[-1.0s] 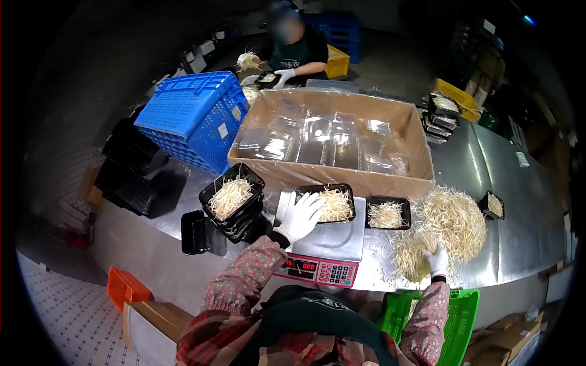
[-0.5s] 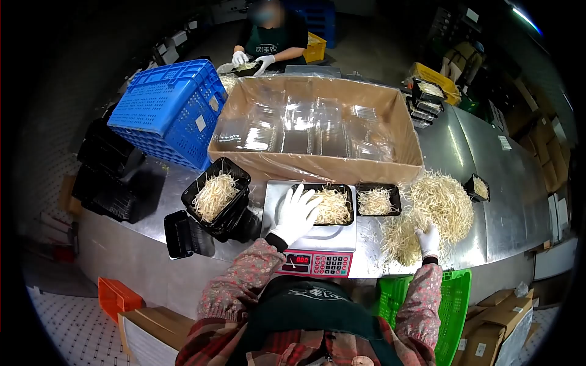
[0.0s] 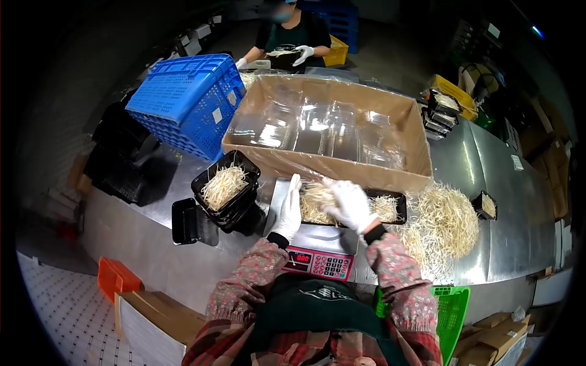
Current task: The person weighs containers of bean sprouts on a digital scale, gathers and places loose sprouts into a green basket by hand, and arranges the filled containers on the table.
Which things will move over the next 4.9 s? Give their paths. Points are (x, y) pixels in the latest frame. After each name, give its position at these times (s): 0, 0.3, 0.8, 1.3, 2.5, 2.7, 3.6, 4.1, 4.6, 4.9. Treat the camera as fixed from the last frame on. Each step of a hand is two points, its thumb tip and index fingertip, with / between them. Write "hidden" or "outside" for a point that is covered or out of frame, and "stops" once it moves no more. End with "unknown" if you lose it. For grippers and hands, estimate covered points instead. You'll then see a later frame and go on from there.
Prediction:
clear plastic lid: hidden hidden hidden hidden hidden hidden hidden (375, 148) (367, 178) (354, 180)
handful of bean sprouts: (320, 193) (333, 200) hidden hidden hidden hidden hidden hidden hidden hidden
left hand: (295, 191)/(296, 176) (317, 202)/(316, 185) (297, 181)/(293, 168) (336, 206)/(334, 188) (330, 205)/(327, 189) (330, 205)/(326, 188) (344, 216)/(339, 196) (306, 193)/(303, 179) (251, 168)/(294, 171) (278, 180)/(288, 165)
right hand: (324, 208)/(327, 182) (312, 214)/(317, 191) (372, 196)/(381, 165) (350, 206)/(354, 206) (345, 209)/(345, 201) (359, 207)/(359, 201) (332, 203)/(337, 184) (383, 154)/(382, 154) (406, 178)/(401, 175) (383, 192)/(377, 176)

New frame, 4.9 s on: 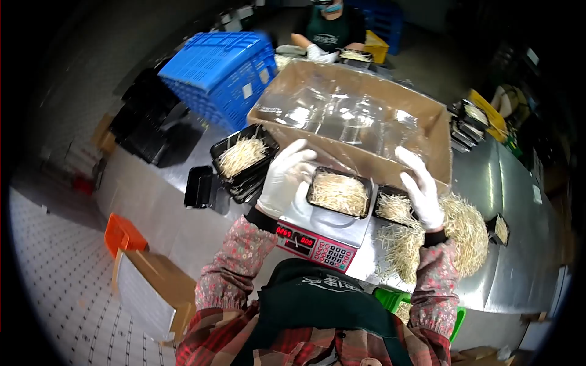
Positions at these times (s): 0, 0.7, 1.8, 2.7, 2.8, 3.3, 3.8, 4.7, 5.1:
black tray filled with bean sprouts: (340, 193) (340, 193) (340, 193) (340, 193) (340, 193) (340, 194) (339, 192) (458, 234) (509, 229)
clear plastic lid: (368, 167) (370, 181) (369, 175) (339, 193) (339, 192) (341, 192) (341, 190) (461, 233) (510, 229)
left hand: (293, 153)/(305, 142) (301, 155)/(317, 145) (327, 182)/(337, 181) (319, 174)/(320, 172) (319, 173)/(319, 172) (312, 200)/(309, 200) (335, 208)/(347, 215) (393, 243)/(394, 248) (394, 237)/(393, 242)
right hand: (395, 183)/(391, 166) (416, 209)/(418, 203) (401, 181)/(415, 156) (364, 182)/(363, 186) (365, 180)/(364, 183) (363, 212)/(370, 212) (324, 169)/(335, 158) (468, 247)/(468, 242) (507, 232)/(506, 240)

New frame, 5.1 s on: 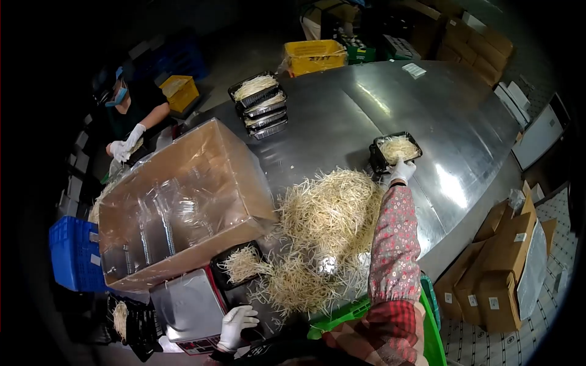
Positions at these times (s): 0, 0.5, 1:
left hand: (241, 308)/(250, 307) (223, 287)/(243, 289) (221, 297)/(243, 302)
right hand: (399, 154)/(406, 159) (395, 186)/(390, 181) (246, 301)/(241, 273)

